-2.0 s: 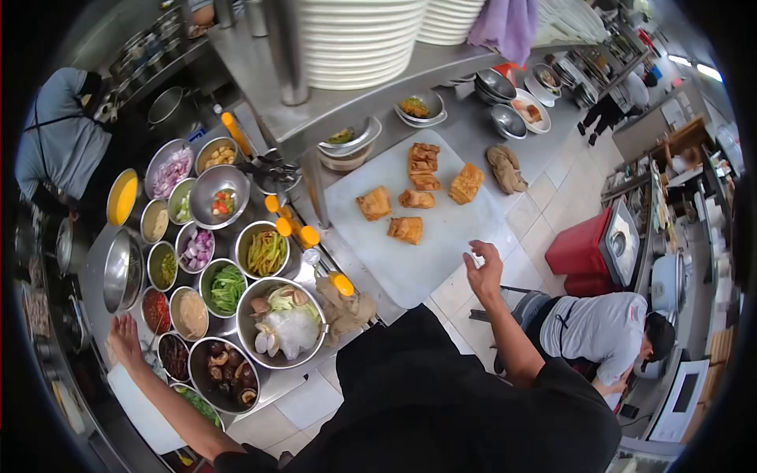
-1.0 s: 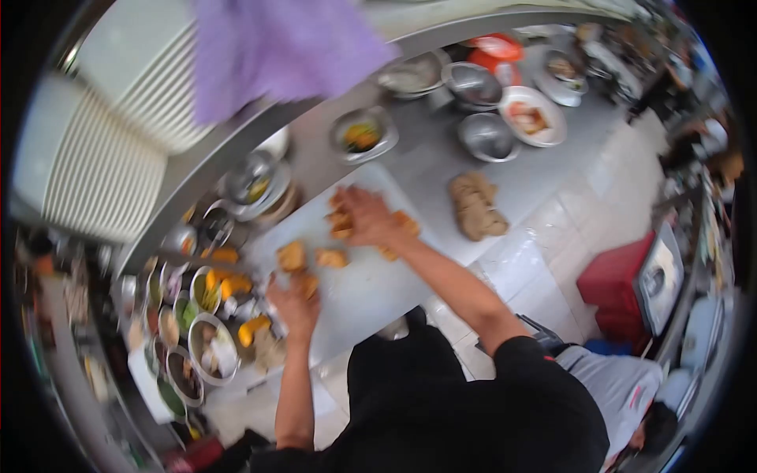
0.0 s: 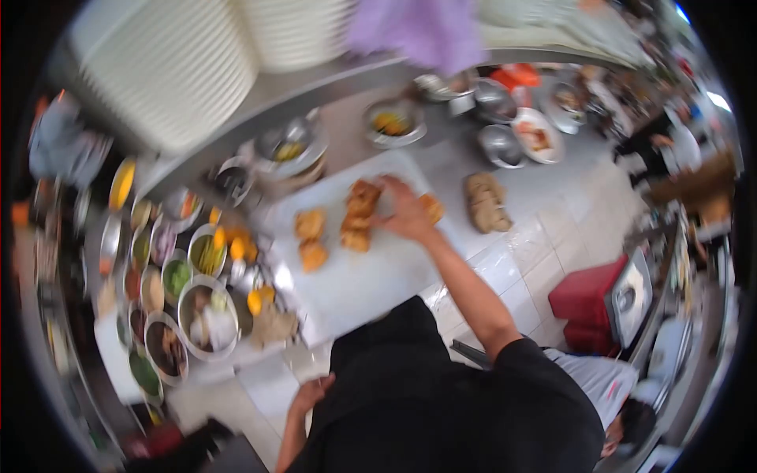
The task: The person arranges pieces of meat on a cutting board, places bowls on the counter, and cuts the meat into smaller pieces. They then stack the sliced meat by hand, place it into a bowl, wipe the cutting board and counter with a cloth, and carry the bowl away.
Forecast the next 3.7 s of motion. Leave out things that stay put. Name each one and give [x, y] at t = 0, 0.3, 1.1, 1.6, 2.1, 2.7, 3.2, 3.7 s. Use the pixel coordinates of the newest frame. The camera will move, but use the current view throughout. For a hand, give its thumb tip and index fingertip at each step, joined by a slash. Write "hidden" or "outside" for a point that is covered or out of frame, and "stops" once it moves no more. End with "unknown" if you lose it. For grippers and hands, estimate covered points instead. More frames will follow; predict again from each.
brown wiping cloth: [487, 202] [487, 202] [487, 202] [487, 202] [487, 202] [484, 192] [545, 170] [551, 180]
large fried pork belly block: [431, 209] [431, 209] [431, 209] [431, 209] [411, 213] [424, 201] stops
left hand: [330, 372]/[326, 375] [332, 355]/[331, 363] [334, 285]/[313, 275] [336, 323]/[331, 320] [366, 346]/[356, 345] [365, 359]/[365, 362] [383, 348]/[380, 362] outside
right hand: [373, 213]/[377, 180] [380, 261]/[381, 240] [372, 232]/[376, 177] [380, 213]/[374, 169] [419, 211]/[417, 208] [480, 209]/[485, 192] [541, 167]/[555, 155] outside

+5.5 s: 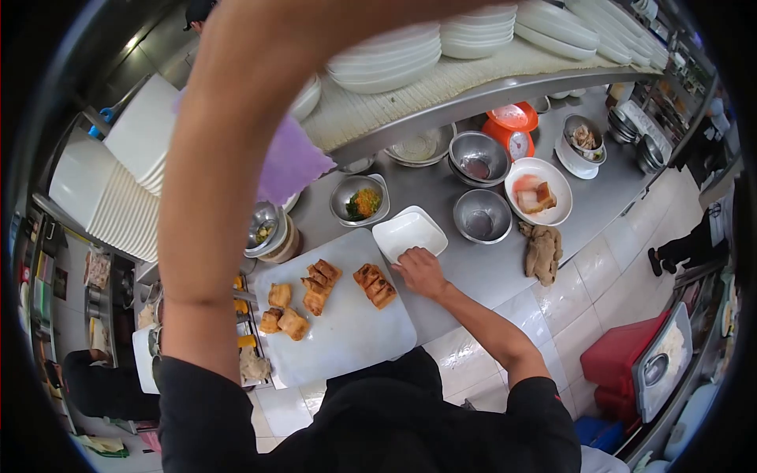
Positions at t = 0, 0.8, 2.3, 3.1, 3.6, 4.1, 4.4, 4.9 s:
yellow-handled chef's knife: hidden hidden hidden [177, 382] [297, 391] [313, 375] stops
large fried pork belly block: [375, 285] [375, 285] [375, 285] [375, 285] [372, 284] [333, 333] stops
row of fried pork belly slices: [319, 285] [319, 285] [289, 295] stops
left hand: outside [440, 332]/[436, 328] [242, 375]/[231, 364] [126, 404]/[129, 397] [296, 426]/[292, 421] [295, 406]/[306, 422] [297, 403]/[300, 417] [297, 404]/[296, 417]
right hand: [395, 264]/[403, 264] [488, 298]/[484, 292] [283, 312]/[271, 281] [389, 322]/[409, 296] [372, 300]/[388, 272] [341, 347]/[347, 323] stops

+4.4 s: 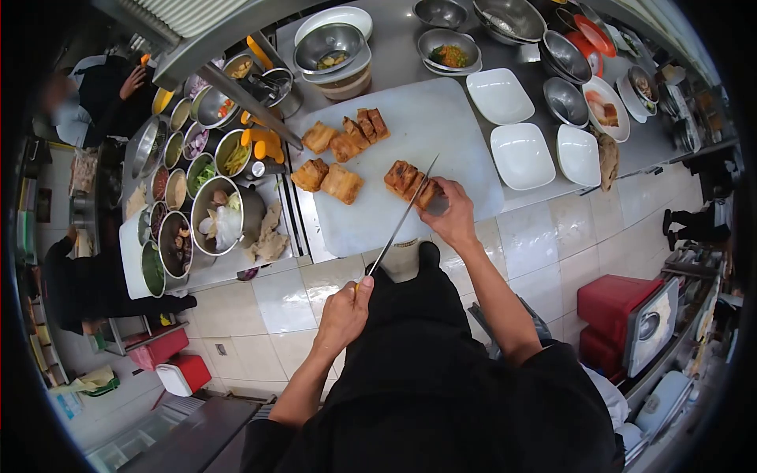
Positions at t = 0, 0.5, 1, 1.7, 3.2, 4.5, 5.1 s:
yellow-handled chef's knife: [393, 234] [393, 235] [399, 228] [402, 214] [407, 194] [374, 233] [387, 210]
large fried pork belly block: [412, 184] [411, 183] [414, 183] [414, 182] [412, 178] [407, 176] [410, 160]
left hand: [367, 275]/[359, 298] [369, 276]/[356, 298] [382, 257]/[378, 287] [385, 244]/[378, 273] [395, 219]/[384, 245] [356, 260]/[348, 294] [374, 229]/[365, 260]
right hand: [422, 205]/[435, 176] [425, 206]/[435, 177] [424, 202]/[437, 174] [421, 203]/[437, 170] [414, 196]/[426, 167] [407, 186]/[417, 158] [403, 179]/[416, 145]

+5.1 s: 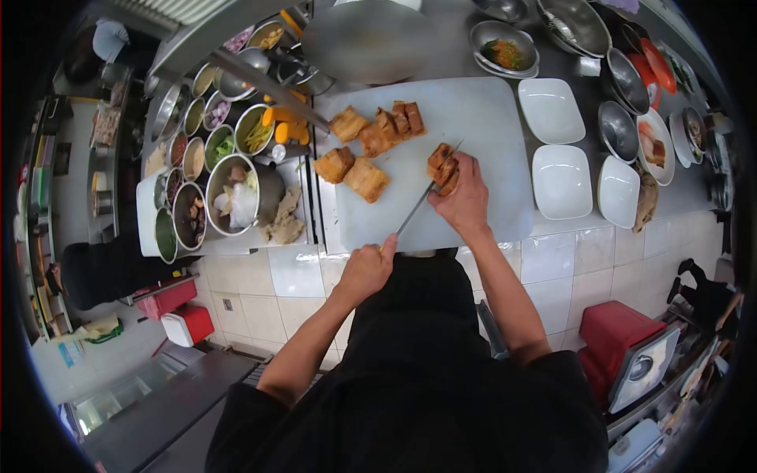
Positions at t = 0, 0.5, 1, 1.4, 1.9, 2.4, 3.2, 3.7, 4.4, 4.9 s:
yellow-handled chef's knife: [410, 215] [406, 221] [409, 218] [414, 214] [406, 229] [388, 207] [392, 229] [399, 224] [425, 173] [431, 179]
large fried pork belly block: [444, 168] [436, 175] [427, 195] [435, 175] [437, 177] [437, 172] [448, 196] [461, 182] stops
left hand: [393, 234]/[380, 261] [385, 245]/[370, 273] [389, 245]/[376, 273] [397, 241]/[386, 268] [383, 257]/[372, 285] [370, 228]/[362, 258] [361, 268]/[355, 293] [377, 261]/[374, 297] [417, 223]/[400, 231] [412, 222]/[399, 215]
right hand: [433, 186]/[453, 153] [434, 191]/[448, 168] [426, 214]/[445, 171] [430, 202]/[446, 167] [435, 195]/[452, 149] [428, 181]/[439, 149] [439, 210]/[466, 159] [454, 201]/[460, 175] [473, 211]/[483, 194] [488, 264]/[495, 263]

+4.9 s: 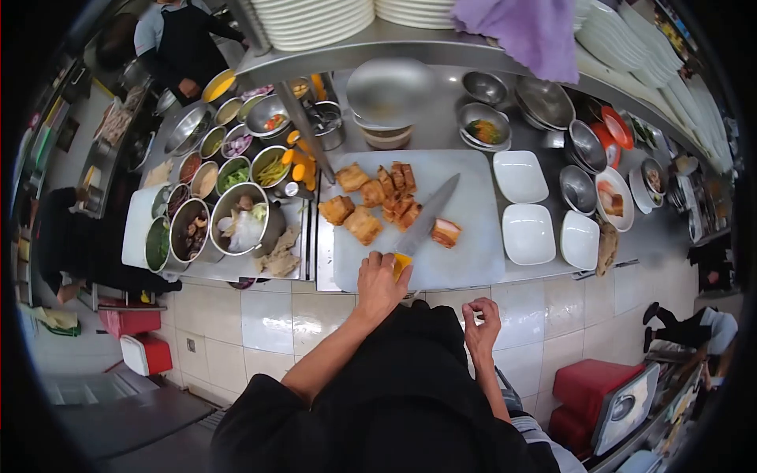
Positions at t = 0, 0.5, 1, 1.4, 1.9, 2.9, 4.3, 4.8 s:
yellow-handled chef's knife: [418, 232] [415, 236] [415, 236] [415, 236] [415, 236] [415, 236] [415, 236] [411, 249]
left hand: [401, 263]/[390, 256] [352, 117]/[342, 107] [281, 91]/[308, 81] [320, 128]/[322, 119] [217, 142]/[219, 143] [603, 72]/[595, 66] [429, 236]/[415, 232] [404, 273]/[393, 272]
right hand: [465, 304]/[471, 303] [482, 322]/[486, 323] [491, 349]/[494, 349] [494, 362]/[495, 362] [506, 351]/[507, 351] [534, 368]/[523, 373] [540, 285]/[543, 260] [453, 254]/[463, 225]

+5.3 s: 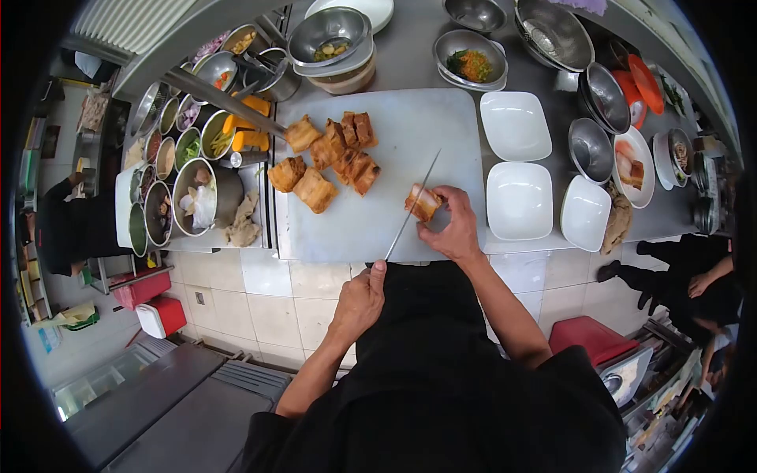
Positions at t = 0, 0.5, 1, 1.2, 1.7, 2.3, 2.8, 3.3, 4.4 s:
yellow-handled chef's knife: [402, 227] [404, 227] [396, 240] [414, 211] [414, 206] [407, 233] [419, 220] [308, 227] [353, 232]
large fried pork belly block: [423, 202] [423, 203] [424, 202] [424, 203] [423, 201] [422, 201] [422, 200] [447, 164] [455, 166]
left hand: [380, 259]/[377, 286] [380, 260]/[375, 284] [372, 275]/[366, 299] [394, 239]/[387, 265] [394, 236]/[387, 263] [382, 260]/[373, 284] [389, 247]/[379, 267] [282, 261]/[293, 283] [328, 258]/[323, 284]
right hand: [424, 218]/[436, 188] [425, 216]/[437, 187] [426, 215]/[433, 190] [425, 213]/[433, 189] [426, 219]/[443, 188] [428, 217]/[440, 195] [425, 217]/[440, 193] [434, 164]/[451, 138] [386, 204]/[396, 176]

